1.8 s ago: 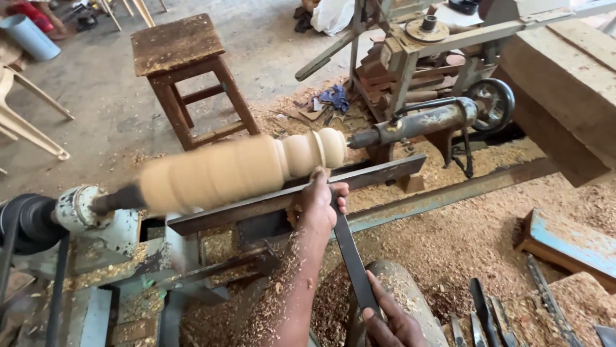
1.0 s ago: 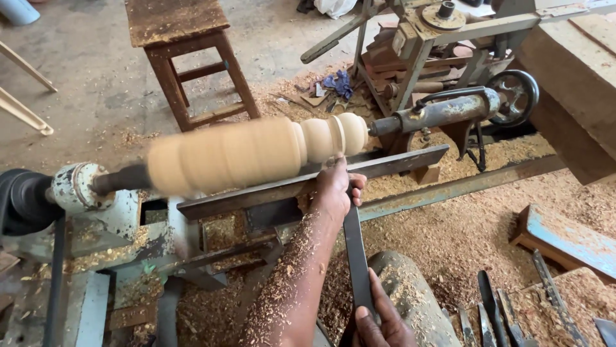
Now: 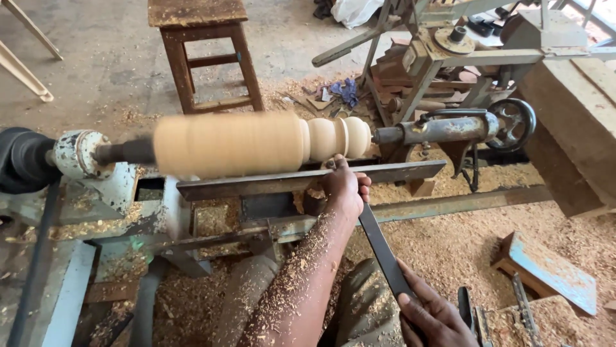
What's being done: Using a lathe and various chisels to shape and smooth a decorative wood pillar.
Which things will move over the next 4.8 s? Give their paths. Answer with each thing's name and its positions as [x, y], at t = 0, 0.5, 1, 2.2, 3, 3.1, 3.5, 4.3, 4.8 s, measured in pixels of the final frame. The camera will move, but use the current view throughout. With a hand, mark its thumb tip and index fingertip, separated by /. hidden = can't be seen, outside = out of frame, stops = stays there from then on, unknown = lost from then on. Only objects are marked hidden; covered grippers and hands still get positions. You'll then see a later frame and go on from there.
long flat steel chisel: [381, 251] [356, 258] [348, 259] [368, 255] [392, 241] [405, 232] [450, 292] outside outside
left hand: [336, 154]/[361, 175] [342, 157]/[347, 162] [343, 155]/[359, 183] [334, 156]/[356, 178] [337, 159]/[350, 168] [336, 158]/[353, 165] [372, 183]/[359, 156] [391, 260]/[387, 239] outside/[302, 340]
right hand: [402, 300]/[393, 269] [360, 303]/[368, 269] [343, 313]/[358, 275] [387, 309]/[384, 272] [437, 280]/[417, 258] [460, 268]/[433, 249] outside outside outside

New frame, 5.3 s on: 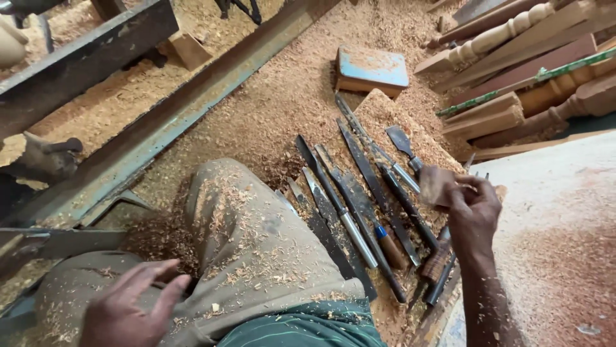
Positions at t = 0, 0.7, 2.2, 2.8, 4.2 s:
small piece of sandpaper: [436, 186] [231, 311] [206, 260] [147, 320] outside
left hand: [186, 281]/[171, 261] [217, 300]/[228, 262] outside [119, 317]/[136, 285] outside
right hand: [456, 181]/[460, 179] [387, 224]/[386, 213] [221, 262]/[223, 267] [202, 295]/[158, 292] outside

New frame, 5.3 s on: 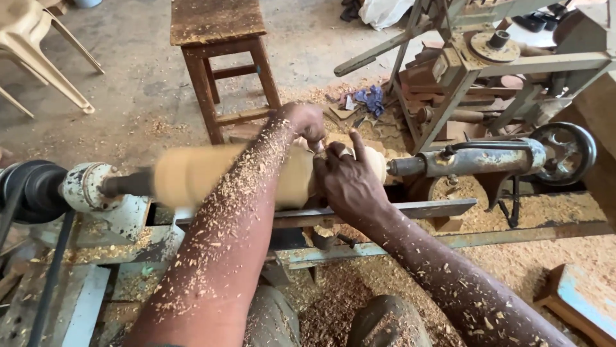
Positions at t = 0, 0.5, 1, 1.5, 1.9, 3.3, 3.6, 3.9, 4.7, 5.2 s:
small piece of sandpaper: [321, 151] [333, 154] [324, 166] [320, 171] [322, 149] [372, 165] [367, 156] [383, 171] [369, 173] [365, 170]
left hand: [341, 137]/[347, 95] [341, 138]/[345, 94] [317, 141]/[323, 114] [322, 142]/[321, 121] [322, 133]/[319, 95] [356, 165]/[351, 146] [351, 171]/[351, 148] [368, 191]/[359, 147] [410, 121]/[395, 155] [403, 123]/[375, 151]
right hand: [324, 174]/[323, 161] [316, 188]/[334, 153] [323, 190]/[315, 160] [315, 198]/[311, 157] [314, 176]/[319, 156] [366, 180]/[369, 147] [379, 179]/[365, 150] [381, 183]/[383, 144] [359, 194]/[370, 150] [356, 185]/[363, 152]

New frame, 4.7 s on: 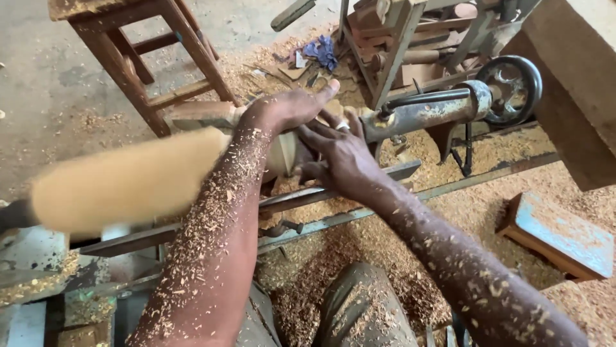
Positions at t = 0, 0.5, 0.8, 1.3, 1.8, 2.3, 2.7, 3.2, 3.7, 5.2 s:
small piece of sandpaper: [304, 149] [299, 147] [289, 142] [324, 182] [318, 152] [307, 156] [299, 159] [289, 164] [310, 188] [308, 174]
left hand: [336, 84]/[334, 122] [330, 87]/[312, 122] [323, 82]/[298, 110] [325, 194]/[314, 180] [322, 152]/[305, 158] [310, 156]/[293, 154] [297, 161]/[285, 175] [288, 166]/[274, 177] [296, 195]/[306, 202] [235, 346]/outside
right hand: [294, 176]/[299, 125] [289, 166]/[292, 129] [308, 152]/[277, 126] [315, 196]/[322, 160] [296, 214]/[331, 154] [311, 237]/[322, 168] [310, 229]/[305, 172] [291, 254]/[296, 172] [300, 194]/[292, 191] [297, 163]/[305, 171]

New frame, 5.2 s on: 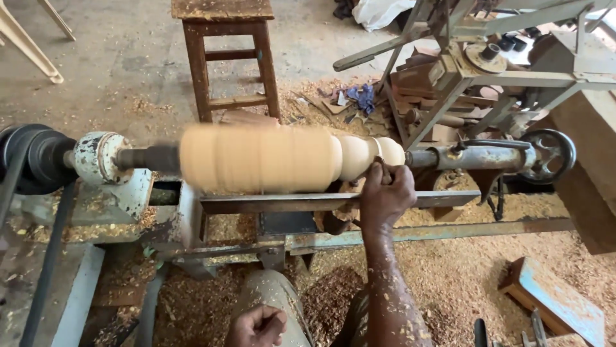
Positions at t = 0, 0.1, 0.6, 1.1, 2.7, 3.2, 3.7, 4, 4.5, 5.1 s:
small piece of sandpaper: [386, 173] [385, 171] [343, 176] [342, 171] hidden hidden [514, 229] [494, 266] [375, 178] [339, 156]
right hand: [380, 163]/[384, 171] [378, 163]/[383, 167] [345, 175]/[352, 179] [343, 169]/[349, 177] [430, 237]/[426, 235] [446, 202]/[448, 202] [515, 234]/[524, 242] [503, 274]/[512, 278] [377, 191]/[378, 195] [333, 161]/[342, 165]

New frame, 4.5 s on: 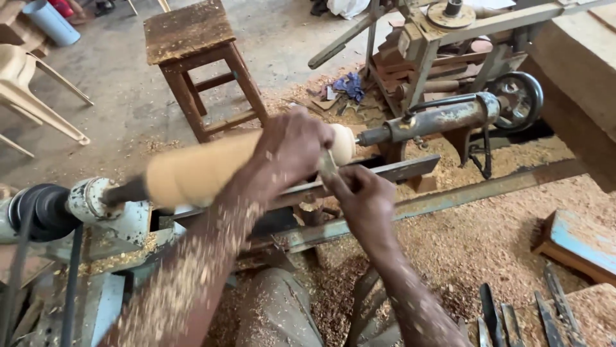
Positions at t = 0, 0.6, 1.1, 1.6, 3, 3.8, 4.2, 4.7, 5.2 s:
small piece of sandpaper: [328, 166] [304, 151] [300, 154] [305, 160] [328, 151] [327, 144] [324, 142] [345, 115] [332, 132]
left hand: [322, 144]/[318, 151] [299, 138]/[305, 136] [308, 126]/[305, 135] [305, 132]/[306, 130] [329, 155]/[322, 146] [333, 160]/[321, 150] [335, 153]/[321, 148] [343, 114]/[339, 119] [331, 126]/[320, 118]
right hand: [332, 178]/[337, 181] [301, 157]/[311, 159] [300, 154]/[306, 161] [300, 156]/[305, 165] [299, 202]/[323, 163] [315, 224]/[342, 167] [330, 202]/[349, 157] [351, 141]/[360, 107] [336, 150]/[334, 124]

